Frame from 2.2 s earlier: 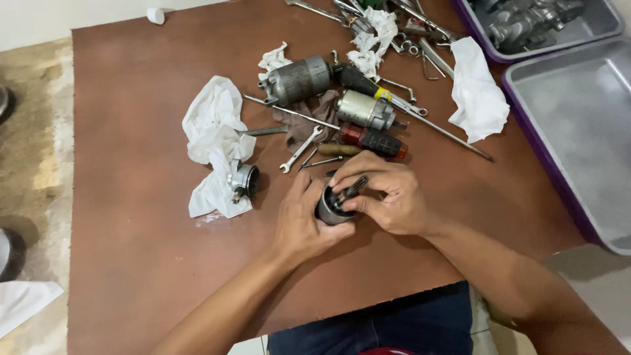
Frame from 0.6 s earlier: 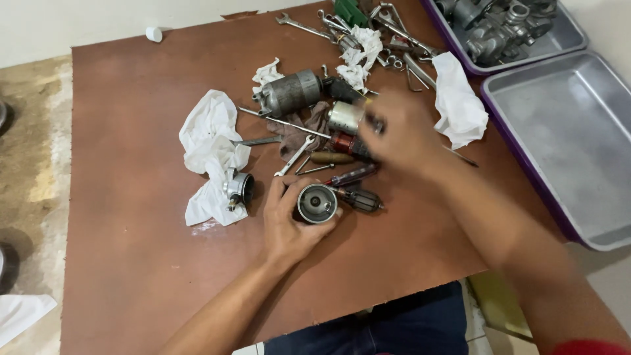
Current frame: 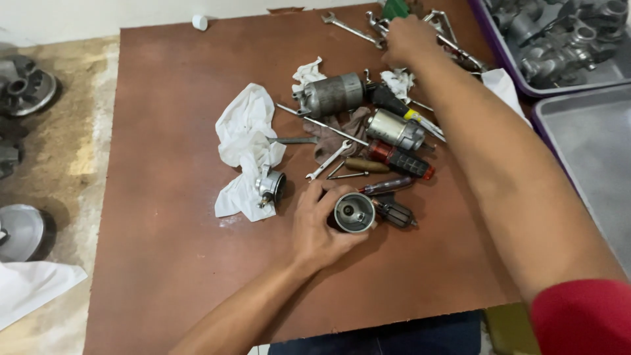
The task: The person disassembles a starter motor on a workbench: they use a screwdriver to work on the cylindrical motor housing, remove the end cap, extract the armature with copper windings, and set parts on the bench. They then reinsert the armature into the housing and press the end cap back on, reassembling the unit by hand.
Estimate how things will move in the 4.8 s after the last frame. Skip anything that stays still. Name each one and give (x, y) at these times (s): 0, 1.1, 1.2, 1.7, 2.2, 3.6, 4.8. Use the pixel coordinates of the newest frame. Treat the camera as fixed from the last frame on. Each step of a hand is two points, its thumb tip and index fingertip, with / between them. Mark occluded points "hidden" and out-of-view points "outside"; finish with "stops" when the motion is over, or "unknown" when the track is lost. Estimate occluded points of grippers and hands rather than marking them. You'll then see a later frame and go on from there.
cylindrical metal motor housing: (352, 213) (350, 204) (348, 204) (341, 198) (342, 201) (349, 204) (345, 206)
silver armature with copper windings: hidden (387, 118) (381, 129) (417, 160) (407, 186) (406, 169) (359, 203)
left hand: (367, 230)/(353, 192) (362, 221)/(353, 185) (361, 221)/(352, 184) (363, 213)/(345, 181) (363, 216)/(347, 183) (360, 219)/(352, 183) (362, 223)/(353, 187)
right hand: (392, 59)/(399, 48) (393, 126)/(386, 92) (390, 142)/(382, 109) (421, 174)/(417, 134) (412, 186)/(389, 161) (419, 177)/(397, 149) (376, 211)/(364, 194)

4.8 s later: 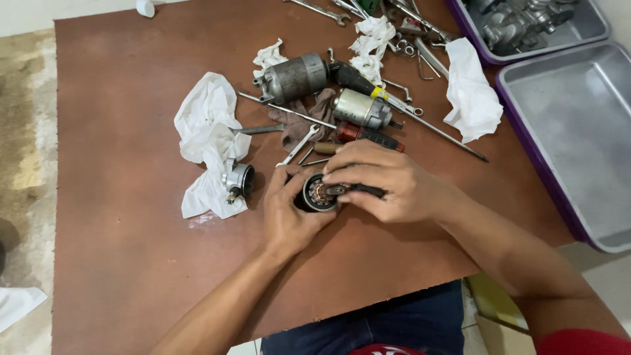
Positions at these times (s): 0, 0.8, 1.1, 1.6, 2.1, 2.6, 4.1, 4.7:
cylindrical metal motor housing: (315, 194) (315, 196) (314, 197) (315, 197) (316, 195) (284, 182) (300, 196) (302, 197)
dark armature with shaft: (362, 191) (362, 191) (362, 191) (362, 191) (362, 191) (362, 191) (339, 183) (357, 192)
silver armature with copper windings: (323, 191) (324, 198) (322, 199) (325, 196) (326, 194) (280, 174) (300, 189) (302, 189)
left hand: (334, 209)/(321, 174) (331, 210)/(324, 177) (330, 209)/(323, 175) (331, 211)/(324, 176) (334, 211)/(325, 175) (317, 189)/(298, 182) (327, 207)/(307, 195) (328, 208)/(308, 194)
right hand: (342, 198)/(328, 181) (325, 206)/(321, 194) (326, 205)/(318, 197) (327, 205)/(319, 189) (322, 208)/(327, 189) (351, 153)/(348, 140) (329, 177)/(328, 167) (343, 161)/(337, 156)

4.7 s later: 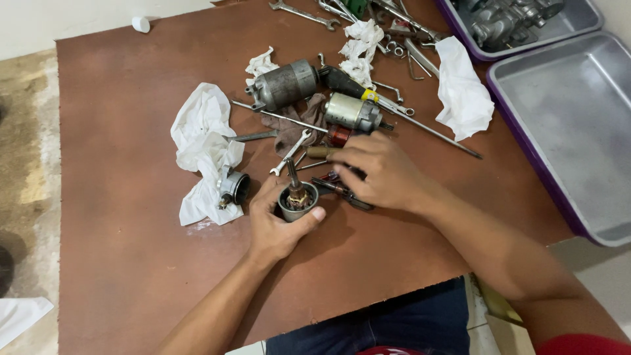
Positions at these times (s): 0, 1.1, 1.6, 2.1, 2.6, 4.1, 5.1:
dark armature with shaft: (352, 195) (324, 175) (322, 180) (324, 185) (329, 178) (330, 174) (335, 186)
left hand: (324, 212)/(304, 198) (319, 203)/(300, 196) (320, 203)/(300, 192) (312, 199)/(301, 195) (331, 213)/(302, 173) (323, 208)/(295, 169) (327, 209)/(295, 173)
right hand: (337, 166)/(332, 160) (331, 196)/(326, 186) (326, 202)/(324, 196) (330, 199)/(343, 210) (334, 201)/(334, 196) (335, 193)/(329, 171) (338, 200)/(345, 181)

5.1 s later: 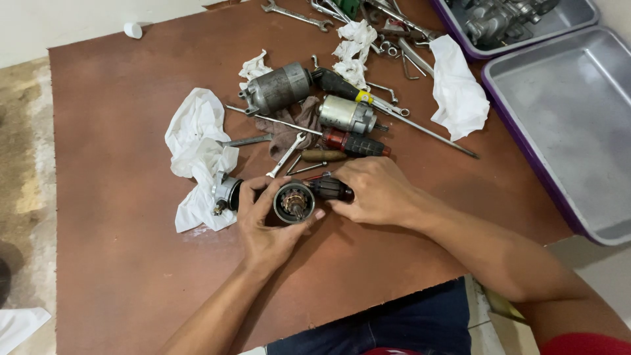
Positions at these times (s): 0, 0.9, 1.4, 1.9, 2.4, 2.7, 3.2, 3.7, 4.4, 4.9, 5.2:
left hand: (321, 211)/(288, 176) (320, 210)/(286, 175) (321, 211)/(287, 176) (319, 214)/(294, 180) (317, 209)/(293, 176) (318, 210)/(293, 175) (316, 211)/(298, 180) stops
right hand: (333, 202)/(339, 183) (327, 220)/(334, 195) (322, 212)/(313, 178) (308, 223)/(303, 206) (296, 212)/(291, 207) (299, 215)/(291, 209) (296, 221)/(301, 209) (300, 220)/(299, 215) (307, 221)/(302, 215) (305, 221)/(303, 218) (298, 217)/(307, 211)

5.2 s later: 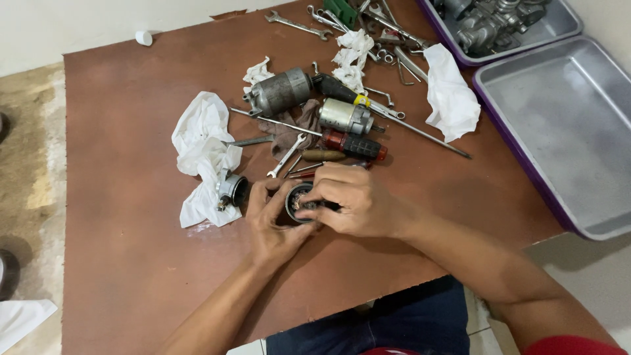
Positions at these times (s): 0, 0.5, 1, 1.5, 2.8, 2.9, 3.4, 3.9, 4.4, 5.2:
cylindrical metal motor housing: (299, 202) (305, 210) (295, 218) (295, 220) (286, 237) (286, 234) (286, 233) (287, 231) (287, 233) (288, 225)
silver armature with copper windings: (304, 202) (311, 212) (312, 218) (314, 220) (304, 241) (302, 239) (300, 237) stops
left hand: (316, 209)/(301, 179) (327, 217)/(306, 188) (317, 229)/(297, 192) (301, 216)/(298, 199) (286, 221)/(292, 217) (284, 219)/(290, 215) (285, 219)/(292, 214) (288, 223)/(289, 220) stops
right hand: (299, 210)/(307, 205) (330, 215)/(312, 209) (322, 224)/(314, 213) (316, 231)/(317, 211) (308, 251)/(324, 247) (314, 234)/(311, 223) (308, 237)/(328, 253) (305, 245)/(308, 226) (305, 244)/(316, 241) (307, 240)/(311, 225)

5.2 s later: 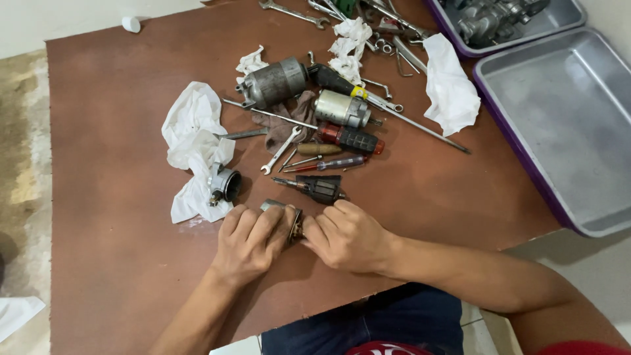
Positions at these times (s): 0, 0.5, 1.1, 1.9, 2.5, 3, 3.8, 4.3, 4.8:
cylindrical metal motor housing: (283, 220) (276, 202) (249, 127) (252, 121) (255, 120) (259, 116) (257, 114) (257, 109) (242, 102)
silver armature with copper windings: (298, 228) (298, 205) (271, 127) (274, 120) (274, 121) (280, 115) (281, 113) (281, 111) (277, 103)
left hand: (286, 214)/(286, 211) (286, 197)/(280, 184) (267, 118)/(249, 103) (269, 121)/(255, 96) (264, 108)/(257, 99) (274, 103)/(258, 92) (247, 93)/(261, 89) (247, 85)/(261, 84) (254, 90)/(245, 65)
right hand: (303, 234)/(307, 219) (293, 210)/(306, 199) (277, 135)/(294, 122) (282, 128)/(295, 115) (278, 129)/(299, 119) (284, 126)/(308, 111) (289, 125)/(306, 111) (291, 124)/(312, 112) (299, 118)/(302, 99)

